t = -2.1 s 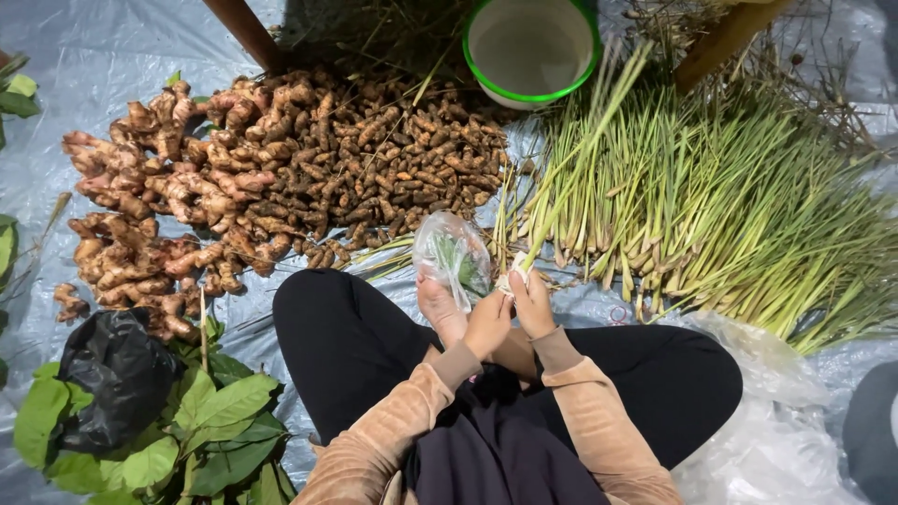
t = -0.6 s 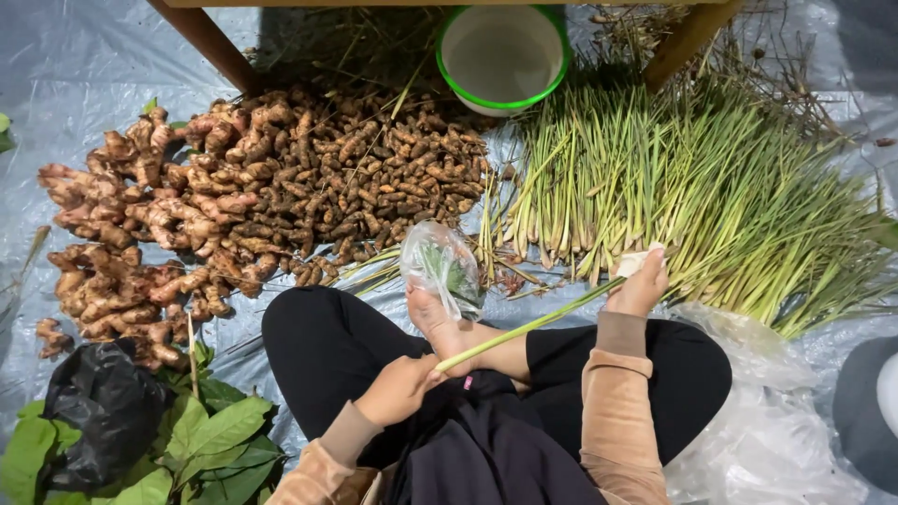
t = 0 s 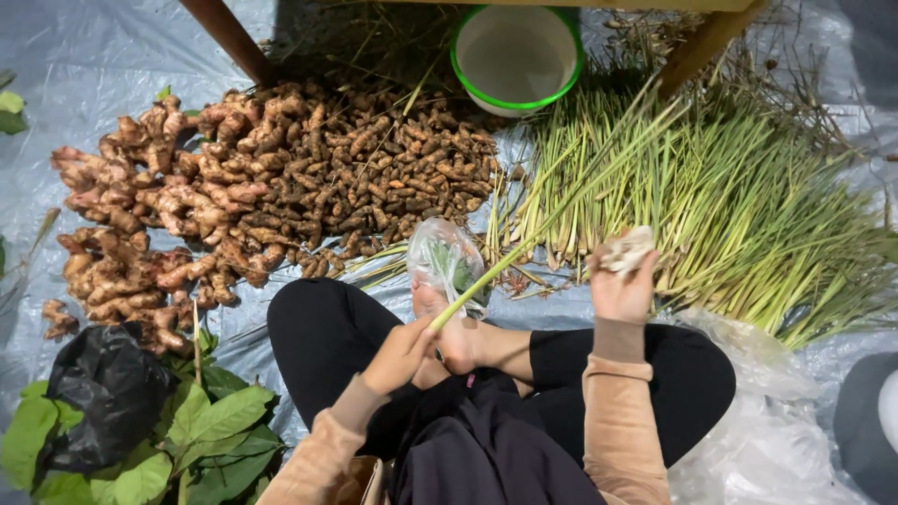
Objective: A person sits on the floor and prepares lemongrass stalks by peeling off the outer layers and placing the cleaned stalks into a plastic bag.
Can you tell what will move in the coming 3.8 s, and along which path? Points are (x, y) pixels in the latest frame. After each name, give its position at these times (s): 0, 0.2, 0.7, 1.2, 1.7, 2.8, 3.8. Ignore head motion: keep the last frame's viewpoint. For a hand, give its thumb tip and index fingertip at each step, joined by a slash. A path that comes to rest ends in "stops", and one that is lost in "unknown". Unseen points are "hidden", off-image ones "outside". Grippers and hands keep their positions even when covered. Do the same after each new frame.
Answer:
white wiping cloth: (627, 251) (563, 258) (526, 278) (509, 282) (480, 315) (507, 287) (582, 276)
lemongrass stalk: (550, 222) (585, 191) (611, 199) (631, 164) (478, 161) (623, 201) (573, 286)
left hand: (434, 329)/(440, 337) (472, 310)/(479, 319) (509, 310)/(507, 318) (491, 295)/(490, 311) (477, 274)/(478, 283) (490, 311)/(498, 303) (472, 340)/(469, 345)
right hand: (660, 249)/(633, 232) (596, 256)/(570, 235) (533, 268)/(513, 271) (504, 286)/(496, 292) (465, 318)/(460, 315) (515, 284)/(503, 303) (600, 255)/(588, 258)

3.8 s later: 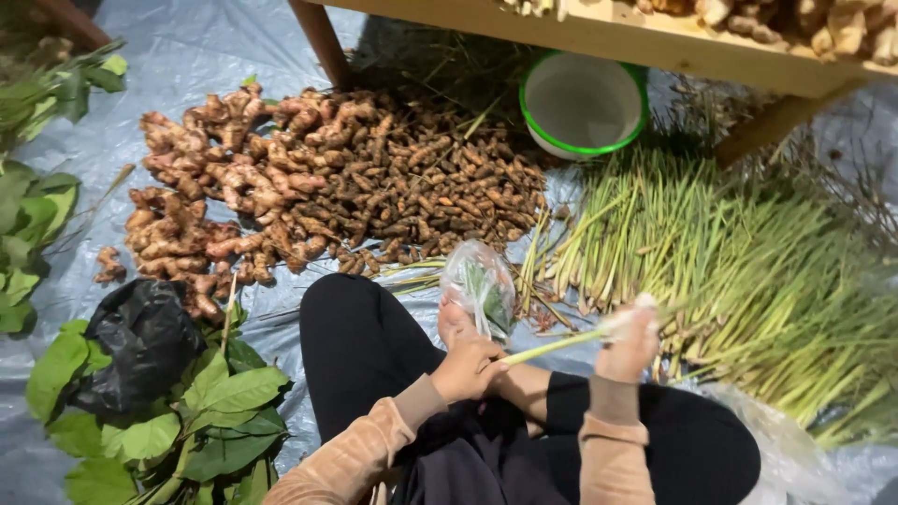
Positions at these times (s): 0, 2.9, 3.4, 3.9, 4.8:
white wiping cloth: (627, 321) (743, 343) (835, 375) (834, 404) (815, 384)
left hand: (506, 364)/(502, 368) (389, 92)/(364, 56) (534, 339)/(546, 330) (529, 344)/(539, 340) (524, 343)/(532, 339)
right hand: (650, 304)/(635, 305) (777, 339)/(771, 332) (870, 383)/(852, 375) (828, 394)/(837, 406) (782, 387)/(800, 403)

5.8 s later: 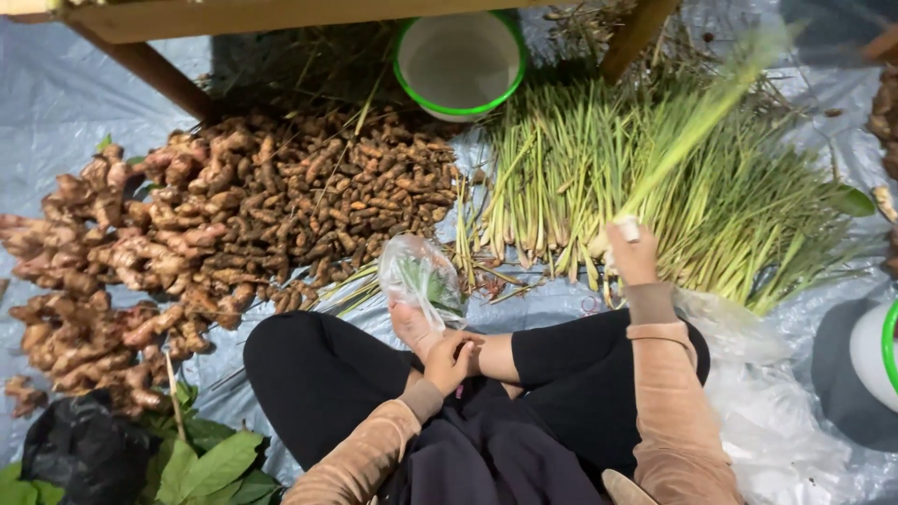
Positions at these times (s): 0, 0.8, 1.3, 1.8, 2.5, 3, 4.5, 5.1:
white wiping cloth: (626, 231) (541, 273) (508, 279) (495, 299) (559, 271) (620, 259) (463, 301) (490, 293)
lemongrass stalk: (688, 140) (547, 189) (515, 201) (494, 198) (555, 279) (531, 292) (435, 191) (520, 197)
left hand: (471, 345)/(480, 341) (499, 313)/(511, 306) (488, 297)/(492, 305) (486, 316)/(489, 315) (473, 357)/(469, 360) (400, 340)/(401, 346) (453, 320)/(464, 320) (475, 324)/(483, 331)
right hand: (608, 226)/(617, 234) (519, 263)/(531, 273) (531, 262)/(503, 249) (485, 275)/(487, 298) (583, 243)/(565, 255) (652, 241)/(630, 247) (475, 303)/(461, 303) (491, 290)/(476, 294)

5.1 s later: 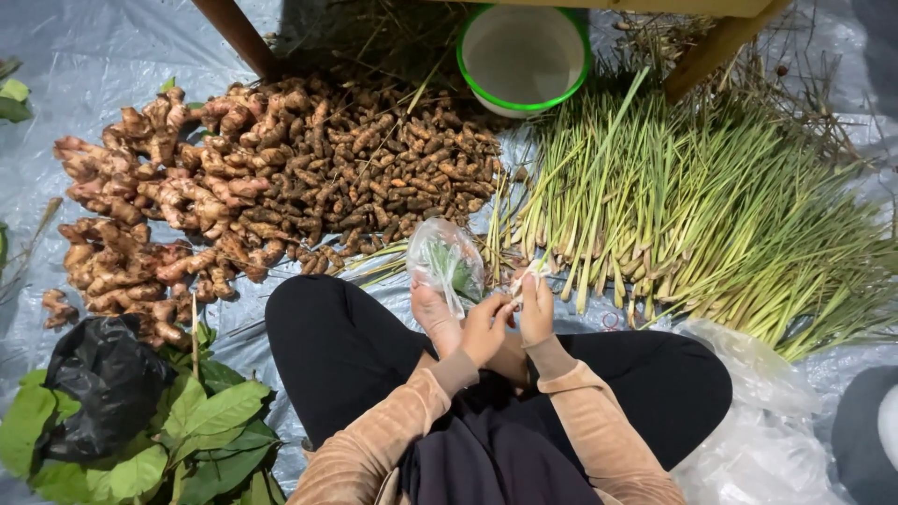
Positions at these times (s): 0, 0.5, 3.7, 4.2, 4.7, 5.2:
white wiping cloth: (529, 279) (512, 279) (647, 274) (639, 260) (609, 252) (581, 251)
lemongrass stalk: (578, 189) (548, 169) hidden hidden hidden hidden
left hand: (510, 306)/(518, 314) (498, 298)/(503, 306) outside (480, 272)/(479, 246) (646, 327)/(603, 239) (481, 328)/(493, 311)
right hand: (531, 276)/(515, 279) (508, 285)/(497, 288) (644, 294)/(651, 297) (638, 252)/(641, 253) (597, 250)/(600, 253) (570, 258)/(580, 265)

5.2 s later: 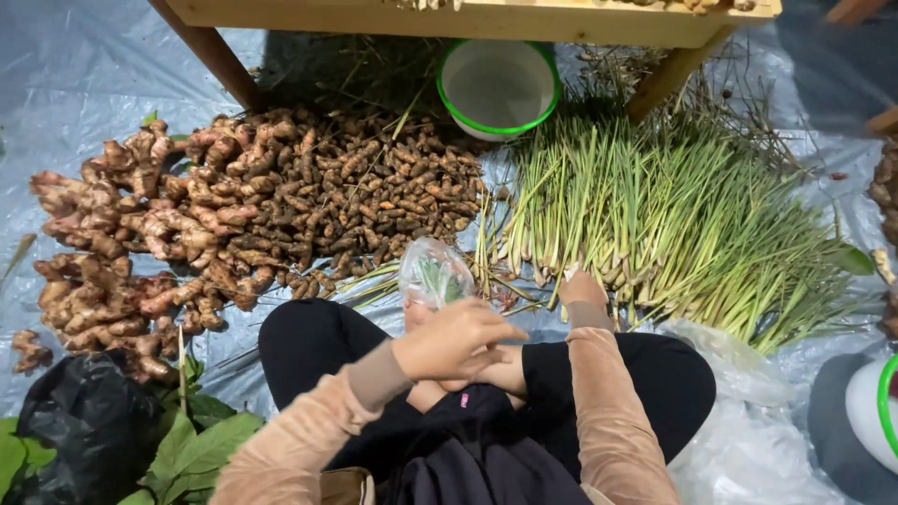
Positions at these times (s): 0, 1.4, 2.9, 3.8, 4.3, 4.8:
white wiping cloth: (574, 272) (527, 271) (698, 279) (548, 273) (519, 287) (519, 296)
lemongrass stalk: hidden (582, 174) (556, 277) (611, 214) (585, 151) (599, 163)
left hand: (510, 356)/(519, 339) (510, 305)/(517, 308) (415, 352)/(419, 358) (506, 321)/(513, 316) (501, 298)/(504, 307) (501, 302)/(508, 316)
right hand: (564, 279)/(574, 285) (528, 269)/(510, 270) (741, 301)/(705, 262) (561, 263)/(544, 268) (507, 287)/(496, 288) (512, 286)/(496, 292)

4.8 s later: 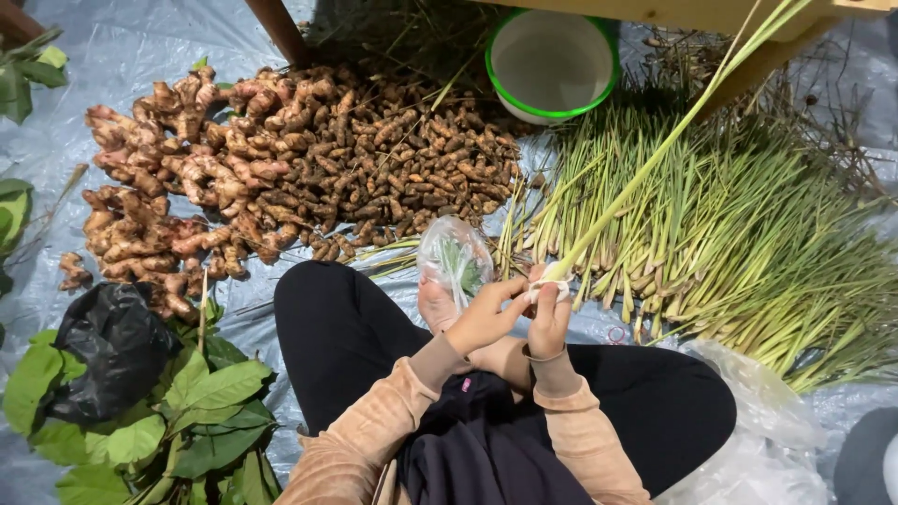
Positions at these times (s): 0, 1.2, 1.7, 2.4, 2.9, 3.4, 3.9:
white wiping cloth: (549, 288) (522, 299) (566, 280) (566, 278) (545, 285) (623, 293) (645, 351)
lemongrass stalk: (659, 154) (490, 142) (665, 143) (660, 205) (631, 216) (631, 290) (634, 361)
left hand: (528, 291)/(533, 307) (519, 247)/(522, 241) (520, 265)/(535, 259) (522, 301)/(517, 318) (509, 309)/(506, 319) (486, 337)/(482, 352) (466, 400)/(457, 417)
right hand: (542, 276)/(524, 281) (508, 296)/(506, 315) (575, 263)/(550, 271) (563, 267)/(548, 269) (547, 278)/(531, 281) (641, 279)/(622, 282) (672, 339)/(644, 340)

